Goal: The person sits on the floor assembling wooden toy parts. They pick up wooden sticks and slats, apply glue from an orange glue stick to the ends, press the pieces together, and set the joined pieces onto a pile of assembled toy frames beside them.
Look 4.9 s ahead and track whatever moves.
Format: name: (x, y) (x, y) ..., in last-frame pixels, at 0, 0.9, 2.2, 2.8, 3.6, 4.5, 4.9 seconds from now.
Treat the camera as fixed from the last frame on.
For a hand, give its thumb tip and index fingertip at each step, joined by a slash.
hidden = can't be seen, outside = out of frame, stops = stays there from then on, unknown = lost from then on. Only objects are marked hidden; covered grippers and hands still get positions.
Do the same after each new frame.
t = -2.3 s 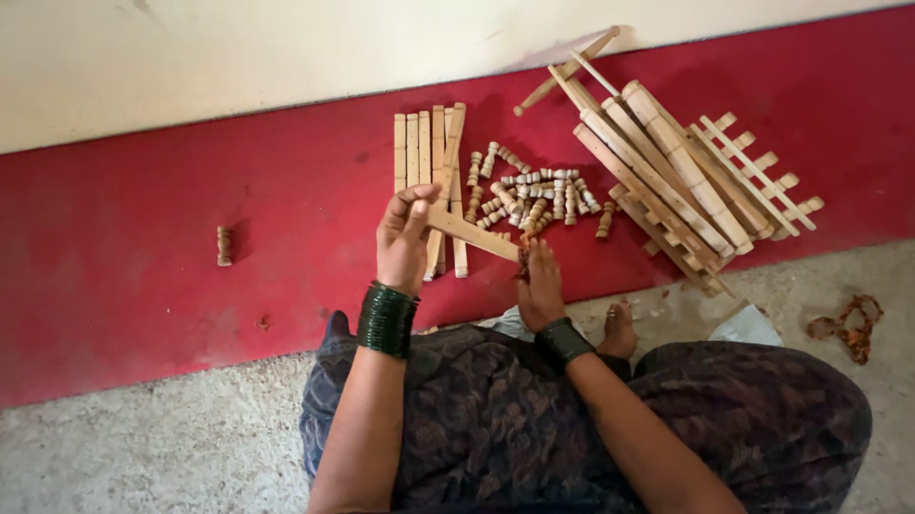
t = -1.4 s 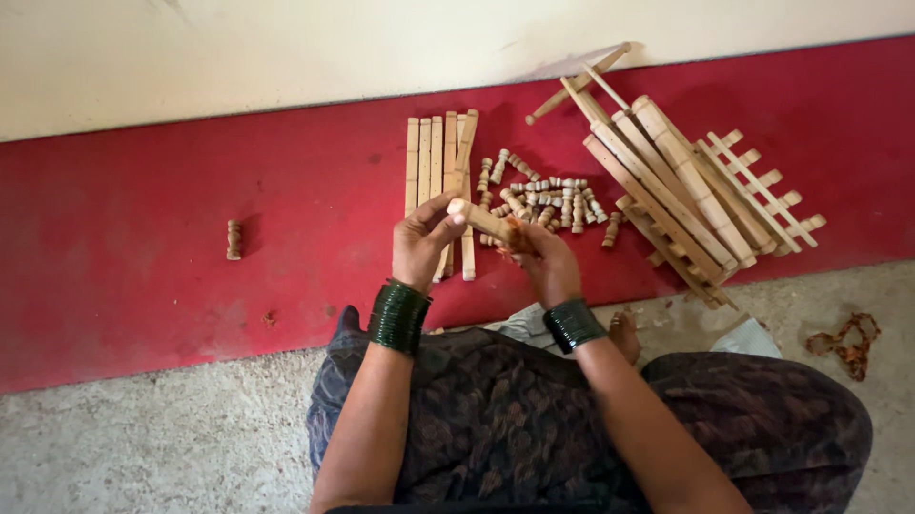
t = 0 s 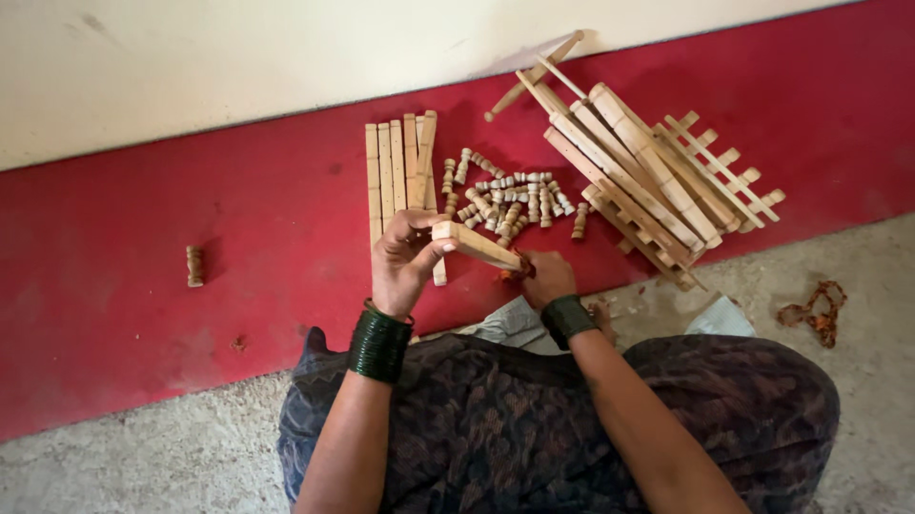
grooved wooden slat: (483, 248) (472, 248) (481, 251) (453, 257) (456, 256) (465, 248) (466, 249)
small orange rag: (520, 267) (473, 241) (516, 261) (451, 257) (440, 253) (456, 246) (501, 257)
left hand: (449, 242)/(441, 224) (475, 251)/(461, 223) (467, 256)/(450, 221) (432, 229)/(407, 245) (420, 224)/(416, 234) (434, 228)/(447, 224) (419, 226)/(431, 215)
right hand: (514, 270)/(515, 259) (460, 253)/(465, 228) (504, 266)/(512, 240) (457, 273)/(450, 239) (441, 264)/(445, 238) (446, 259)/(454, 232) (494, 257)/(495, 233)

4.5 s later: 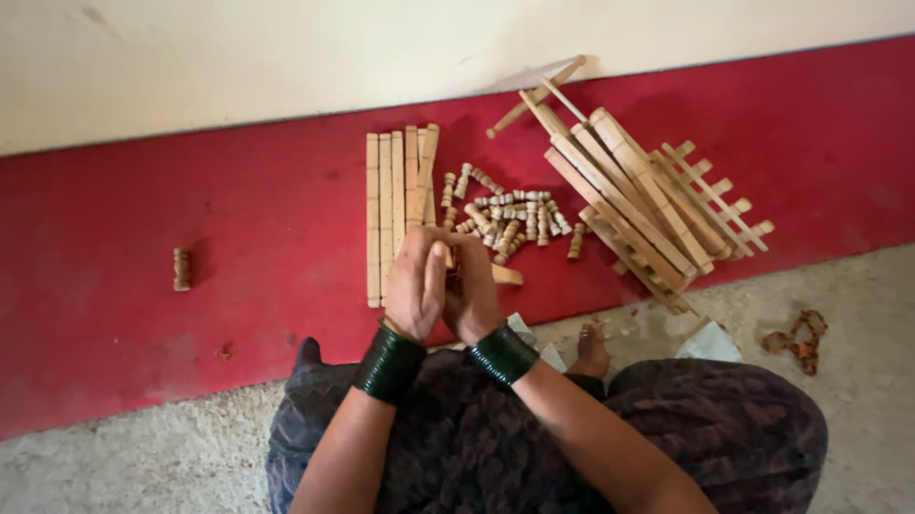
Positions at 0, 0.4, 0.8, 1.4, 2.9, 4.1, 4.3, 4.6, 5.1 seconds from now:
grooved wooden slat: (465, 264) (464, 264) (505, 193) (678, 184) (694, 195) stops
grooved wooden slat: (419, 200) (419, 200) (419, 200) (412, 206) (590, 234) (427, 271) (455, 280) (449, 286) (459, 273)
small orange rag: (452, 260) (495, 272) (575, 250) (714, 218) (627, 168) (459, 278) (470, 286) (485, 298) (421, 242)
left hand: (434, 242)/(447, 238) (419, 240)/(431, 229) (432, 243)/(413, 216) (408, 282)/(378, 251) (496, 304)/(498, 282) (377, 250)/(403, 258) (387, 271)/(412, 281) (377, 274)/(403, 281) (394, 243)/(400, 217)
right hand: (441, 272)/(451, 245) (488, 272)/(489, 248) (575, 250)/(574, 236) (709, 231)/(728, 199) (650, 154)/(635, 158) (439, 288)/(447, 271) (399, 280)/(398, 259) (467, 302)/(476, 279) (431, 280)/(431, 243)

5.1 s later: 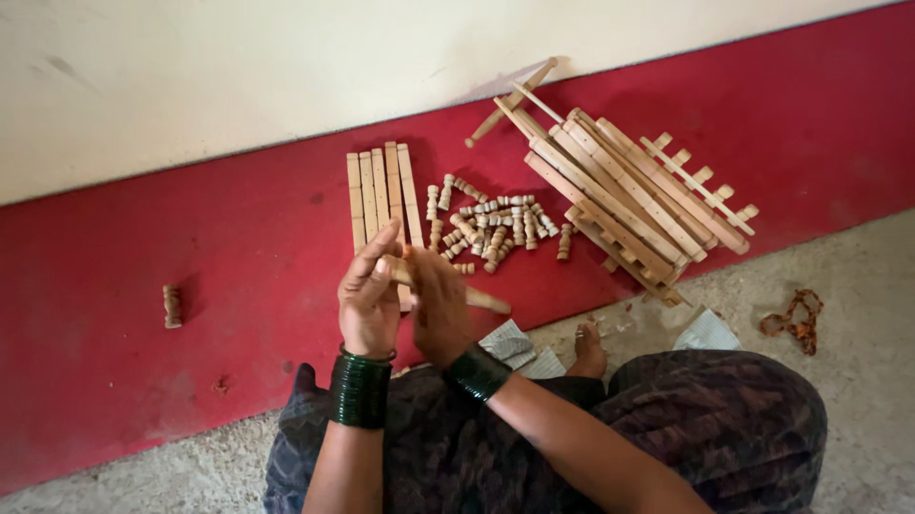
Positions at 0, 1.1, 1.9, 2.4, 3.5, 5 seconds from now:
grooved wooden slat: (446, 287) (433, 269) (431, 278) (440, 276) (572, 165) (648, 183)
grooved wooden slat: (412, 218) (412, 218) (412, 218) (412, 218) (416, 224) (553, 180)
small orange rag: (409, 257) (483, 287) (456, 275) hidden hidden (524, 179)
left hand: (382, 261)/(385, 234) (391, 251)/(381, 228) (386, 243)/(378, 257) (394, 254)/(388, 239) (450, 295)/(449, 284) (526, 310)/(532, 306)
right hand: (423, 294)/(419, 257) (469, 277)/(473, 269) (456, 280)/(449, 260) (420, 278)/(419, 256) (627, 220)/(628, 200) (524, 166)/(522, 169)

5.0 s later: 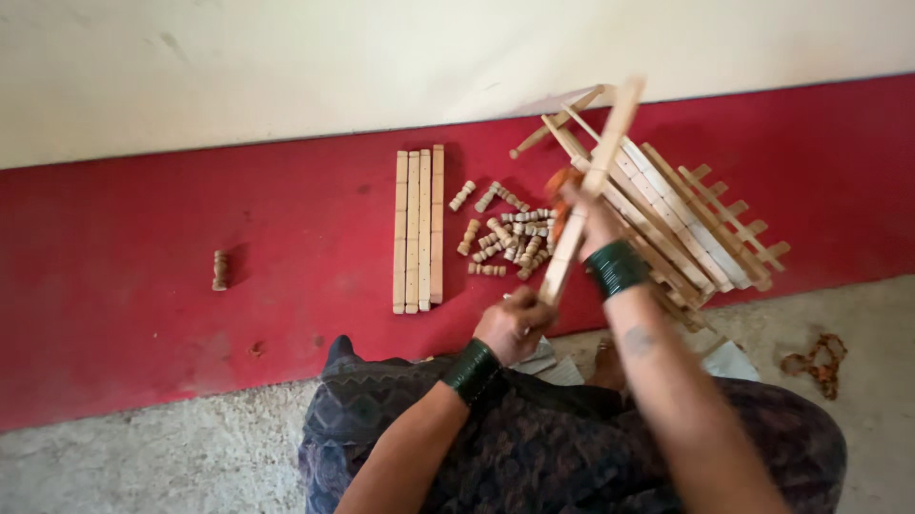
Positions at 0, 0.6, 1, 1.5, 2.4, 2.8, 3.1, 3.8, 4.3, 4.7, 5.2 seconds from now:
grooved wooden slat: (589, 197) (569, 242) (477, 290) (478, 298) (459, 297) (476, 283) (485, 287) (469, 284) (479, 292) (478, 297) (491, 297)
small orange rag: (562, 193) (554, 205) (488, 296) hidden hidden hidden hidden hidden hidden hidden hidden
left hand: (549, 320)/(555, 316) (511, 274)/(493, 238) (410, 248)/(428, 235) (400, 228)/(431, 220) (394, 229)/(398, 232) (397, 235)/(420, 227) (422, 241)/(419, 215) (421, 236)/(397, 226) (415, 255)/(420, 237) (421, 267)/(428, 237) (424, 242)/(444, 223)
right hand: (564, 181)/(561, 183) (548, 207)/(556, 202) (477, 295)/(482, 279) (506, 315)/(514, 292) (504, 314)/(506, 293) (489, 283)/(486, 262) (422, 290)/(424, 268) (504, 291)/(502, 268) (468, 296)/(470, 270) (518, 312)/(523, 291) (448, 308)/(451, 274)

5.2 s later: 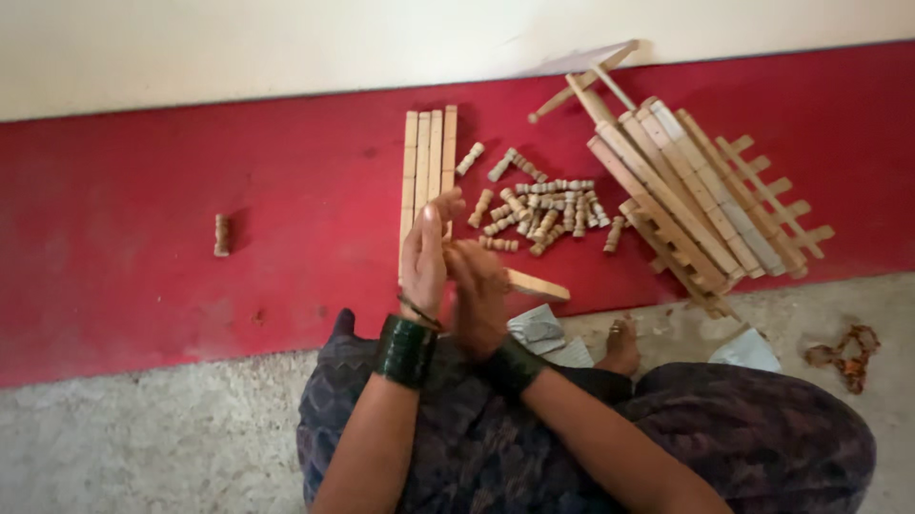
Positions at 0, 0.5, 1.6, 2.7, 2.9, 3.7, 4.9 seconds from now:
grooved wooden slat: (500, 274) (490, 259) (500, 270) (490, 257) (502, 255) (493, 244) (699, 191)
small orange rag: hidden hidden hidden hidden hidden (558, 277) (491, 254)
left hand: (431, 213)/(454, 193) (443, 232)/(459, 191) (454, 250)/(482, 218) (432, 231)/(431, 202) (447, 222)/(454, 198) (427, 227)/(412, 204) (451, 236)/(444, 209)
right hand: (455, 283)/(460, 248) (541, 287)/(534, 254) (531, 291)/(535, 268) (537, 271)/(538, 251) (489, 259)/(493, 233) (548, 273)/(551, 253) (492, 253)/(497, 238)

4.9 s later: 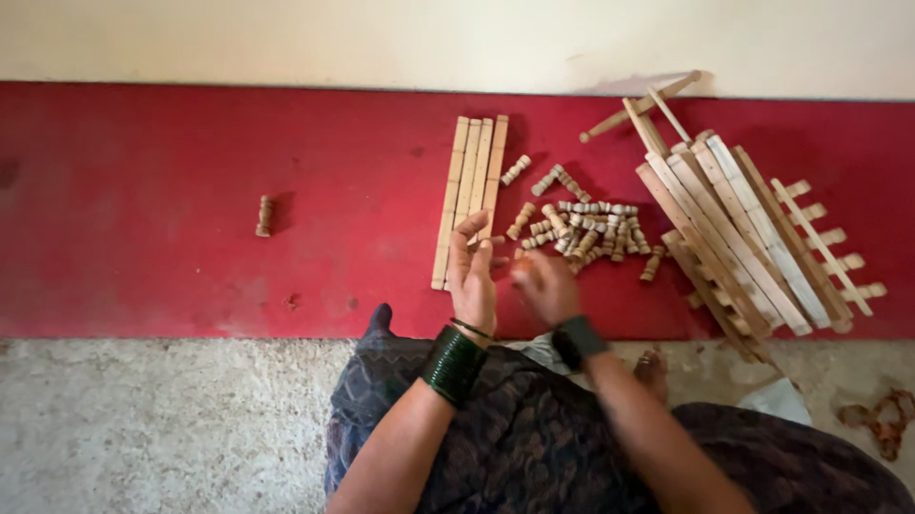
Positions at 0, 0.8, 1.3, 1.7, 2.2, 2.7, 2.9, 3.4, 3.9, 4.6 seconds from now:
grooved wooden slat: (492, 193) (492, 193) (516, 222) (523, 261) (536, 264) (557, 273) (567, 279) (547, 266) (567, 281) (563, 292)
small orange rag: (522, 267) (532, 290) (538, 303) (598, 315) (593, 303) (522, 226) (512, 261) (579, 291) (528, 255) hidden
left hand: (487, 244)/(484, 217) (505, 246)/(504, 222) (502, 242)/(481, 210) (481, 223)/(440, 201) (488, 225)/(489, 214) (498, 233)/(497, 216) (496, 242)/(495, 228) (491, 236)/(488, 224) (489, 246)/(490, 230) (478, 237)/(482, 204)
right hand: (523, 267)/(529, 251) (481, 246)/(477, 238) (525, 290)/(522, 260) (585, 314)/(580, 288) (597, 292)/(581, 272) (528, 230)/(527, 206) (510, 261)/(524, 231) (568, 287)/(582, 261) (522, 269)/(528, 244) (480, 275)/(493, 249)

